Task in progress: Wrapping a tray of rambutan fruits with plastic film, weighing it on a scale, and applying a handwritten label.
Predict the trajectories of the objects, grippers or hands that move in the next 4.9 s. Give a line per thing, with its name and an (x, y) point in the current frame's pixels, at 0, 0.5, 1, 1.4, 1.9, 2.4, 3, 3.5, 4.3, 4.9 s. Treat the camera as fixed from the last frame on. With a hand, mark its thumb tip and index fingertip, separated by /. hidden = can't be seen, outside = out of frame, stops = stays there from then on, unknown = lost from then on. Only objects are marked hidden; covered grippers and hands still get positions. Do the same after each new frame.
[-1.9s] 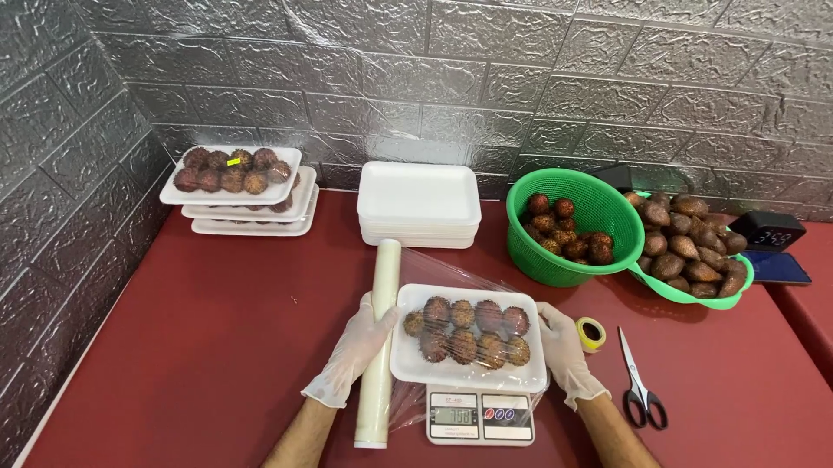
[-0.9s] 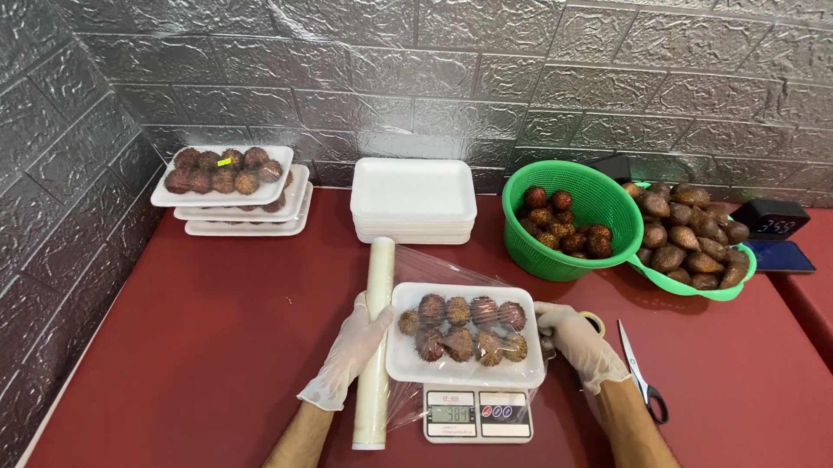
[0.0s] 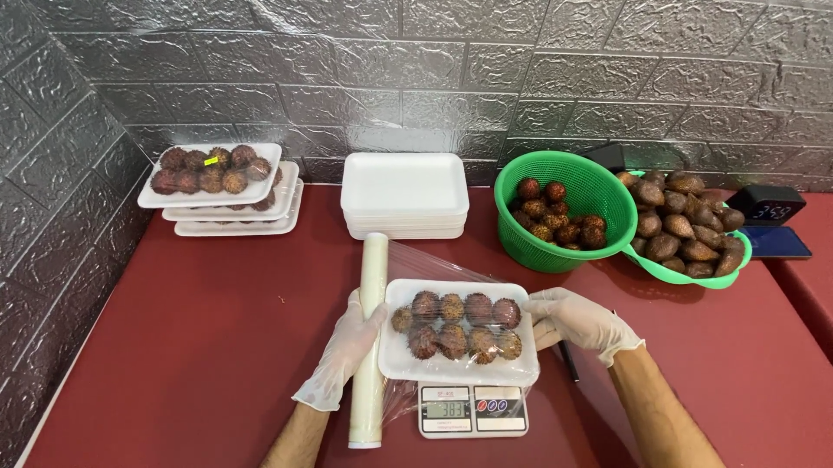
right hand: (512, 304)/(503, 316) (531, 327)/(511, 308) (538, 346)/(519, 305) (538, 334)/(522, 298) (529, 325)/(514, 298) (523, 328)/(495, 297) (535, 327)/(515, 320) (534, 350)/(513, 314) (541, 376)/(511, 319) (540, 377)/(537, 340)

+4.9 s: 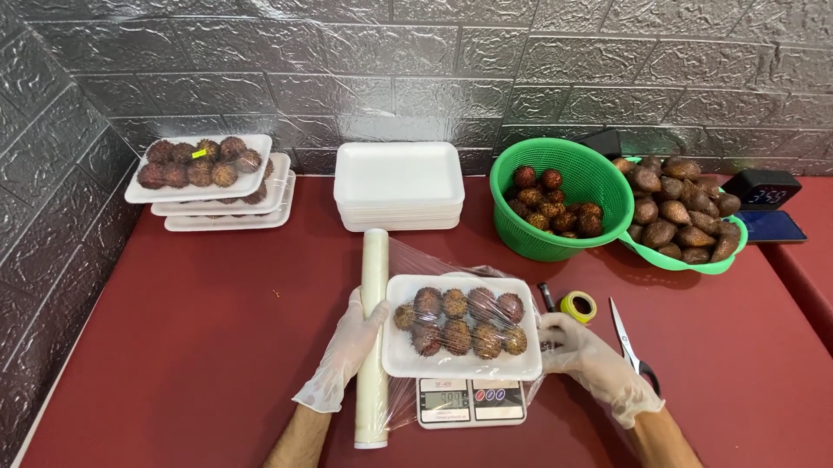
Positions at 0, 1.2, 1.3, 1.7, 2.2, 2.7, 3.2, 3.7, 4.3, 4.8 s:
roll of clear plastic film: (374, 335) (369, 332) (367, 332) (368, 332) (371, 334) (363, 327) (354, 326) (355, 332) stops
left hand: (382, 302)/(366, 286) (374, 312)/(353, 278) (379, 308)/(354, 277) (385, 313)/(358, 271) (381, 316)/(358, 272) (381, 312)/(366, 304) (367, 305)/(364, 293) (372, 312)/(356, 300) stops
right hand: (538, 366)/(535, 330) (555, 369)/(547, 335) (558, 373)/(548, 337) (565, 374)/(555, 337) (562, 374)/(550, 336) (566, 373)/(557, 336) (574, 373)/(565, 334) (567, 374)/(554, 337) (595, 367)/(570, 329) (537, 313)/(520, 304)

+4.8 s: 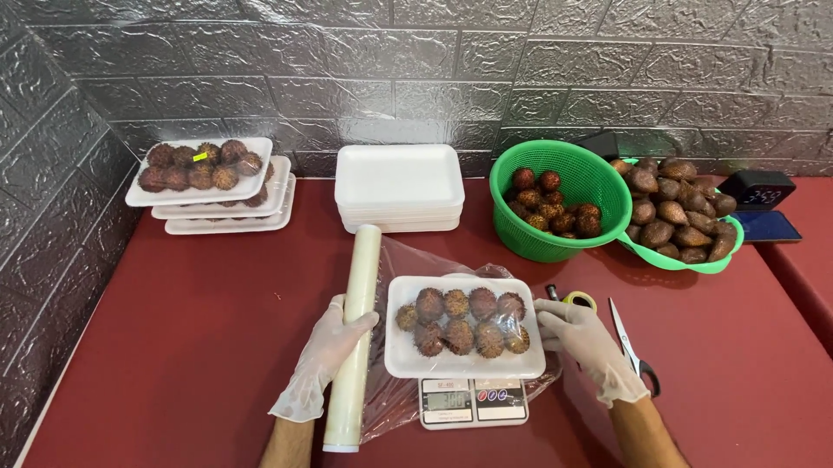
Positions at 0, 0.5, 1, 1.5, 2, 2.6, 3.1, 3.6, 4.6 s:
roll of clear plastic film: (355, 335) (352, 338) (351, 339) (347, 340) (336, 347) (324, 349) (319, 344) (313, 349) (322, 345)
left hand: (372, 314)/(360, 307) (378, 321)/(348, 303) (377, 321)/(347, 305) (373, 324)/(345, 311) (363, 321)/(342, 319) (348, 320)/(330, 324) (332, 308)/(324, 321) (329, 307)/(319, 323) (339, 308)/(329, 318)
right hand: (538, 313)/(521, 304) (525, 303)/(513, 303) (519, 307)/(509, 299) (517, 308)/(510, 296) (521, 307)/(512, 293) (518, 305)/(510, 293) (517, 305)/(509, 292) (517, 305)/(510, 290) (539, 286)/(522, 288)

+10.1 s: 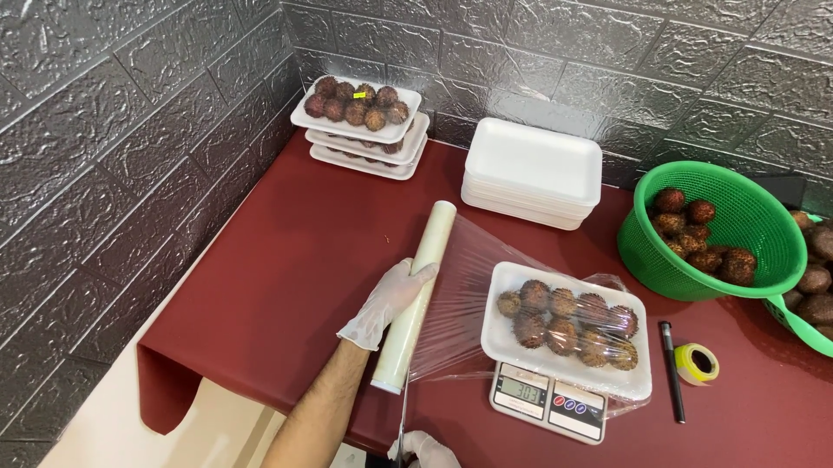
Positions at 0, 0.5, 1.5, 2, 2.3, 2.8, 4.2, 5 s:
black-handled scissors: hidden (403, 423) (404, 414) (405, 407) (405, 403) (406, 402) (410, 390) (412, 386)

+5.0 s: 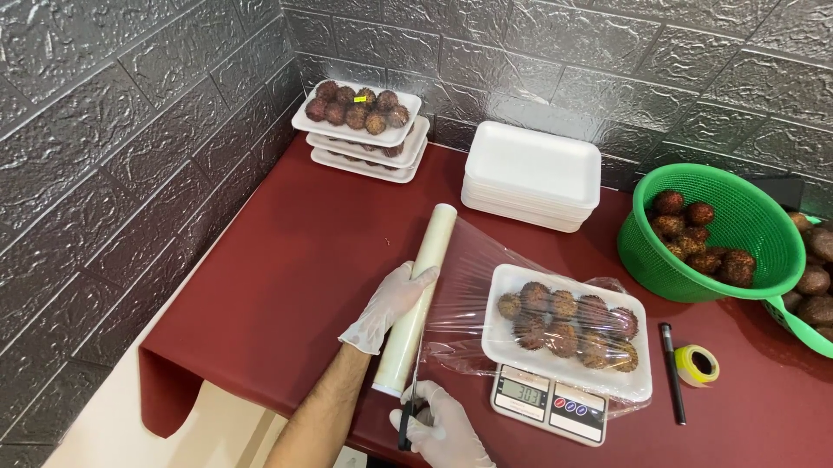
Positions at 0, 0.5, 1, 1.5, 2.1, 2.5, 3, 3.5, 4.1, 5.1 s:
black-handled scissors: (414, 387) (416, 380) (418, 379) (419, 367) (422, 360) (422, 358) (426, 346) (428, 344) (429, 335) (431, 329)
right hand: (394, 414)/(403, 409) (397, 404)/(405, 402) (401, 407)/(407, 403) (398, 386)/(410, 390) (402, 385)/(408, 381) (402, 381)/(408, 377) (405, 363)/(414, 366) (409, 366)/(414, 365) (411, 351)/(415, 351) (414, 345)/(418, 343)

